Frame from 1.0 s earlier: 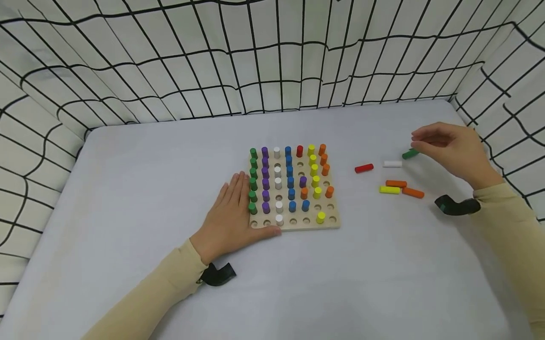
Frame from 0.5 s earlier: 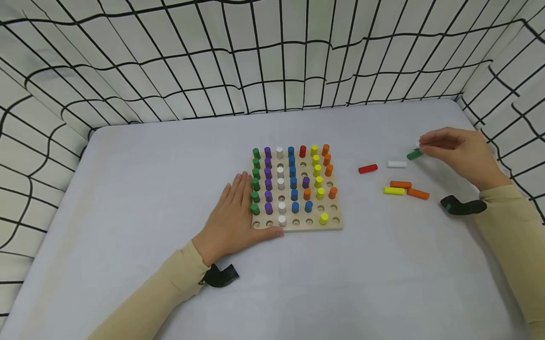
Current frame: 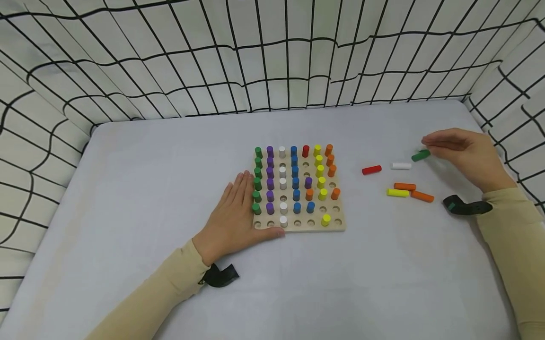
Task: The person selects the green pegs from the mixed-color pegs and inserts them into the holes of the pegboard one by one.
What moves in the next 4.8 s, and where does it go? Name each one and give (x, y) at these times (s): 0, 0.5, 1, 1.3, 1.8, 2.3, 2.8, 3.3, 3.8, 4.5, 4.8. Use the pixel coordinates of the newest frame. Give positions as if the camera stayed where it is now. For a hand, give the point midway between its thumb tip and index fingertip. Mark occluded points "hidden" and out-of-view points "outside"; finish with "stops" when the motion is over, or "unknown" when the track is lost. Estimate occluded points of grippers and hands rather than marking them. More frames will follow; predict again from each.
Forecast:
green wooden peg: (421, 155) (421, 155) (422, 157) (421, 157) (420, 157) (422, 160) (426, 154) (429, 147) (411, 154) (380, 170) (362, 176)
right hand: (414, 146) (412, 149) (410, 155) (409, 156) (406, 159) (405, 163) (409, 157) (410, 146) (392, 152) (362, 167) (346, 173)

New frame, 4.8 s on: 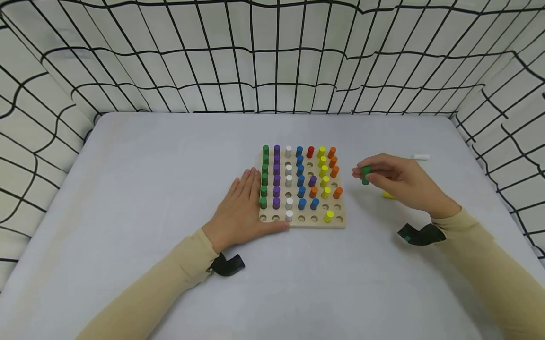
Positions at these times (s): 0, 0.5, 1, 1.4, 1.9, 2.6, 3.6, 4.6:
green wooden peg: (365, 176) (340, 179) (313, 187) (298, 193) (282, 197) (270, 205) (264, 211) (264, 213)
right hand: (350, 173) (326, 177) (300, 184) (285, 190) (268, 196) (258, 205) (252, 211) (251, 214)

